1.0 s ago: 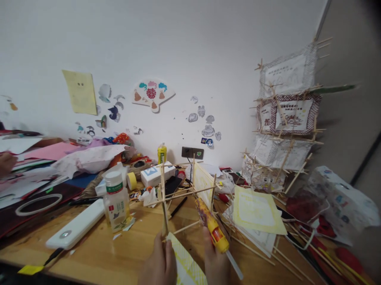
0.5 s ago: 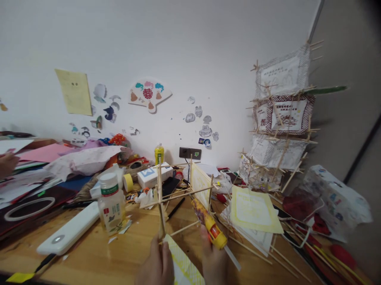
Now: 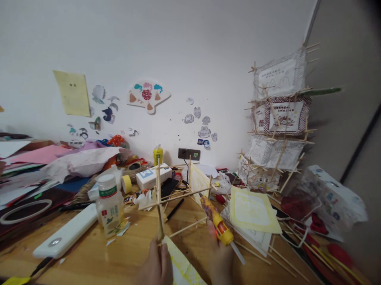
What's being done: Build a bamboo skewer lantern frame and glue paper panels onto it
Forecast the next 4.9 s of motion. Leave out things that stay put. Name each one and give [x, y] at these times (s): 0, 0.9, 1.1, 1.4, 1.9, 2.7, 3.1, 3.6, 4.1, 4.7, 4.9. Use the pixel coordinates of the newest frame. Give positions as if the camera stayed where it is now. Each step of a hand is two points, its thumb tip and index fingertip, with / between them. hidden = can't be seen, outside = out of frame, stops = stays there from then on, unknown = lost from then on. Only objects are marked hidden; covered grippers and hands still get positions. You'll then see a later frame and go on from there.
yellow hot glue gun: [218, 223] [227, 218] [222, 222] [213, 227] [200, 235] [174, 244] [185, 242] [202, 249] [224, 221] [217, 234] [217, 234]
right hand: [207, 226]/[209, 222] [218, 219]/[216, 222] [213, 223]/[213, 226] [203, 229]/[205, 226] [193, 236]/[193, 234] [172, 244]/[176, 239] [182, 240]/[185, 240] [200, 246]/[202, 238] [233, 227]/[229, 220] [212, 246]/[209, 242] [209, 246]/[211, 248]

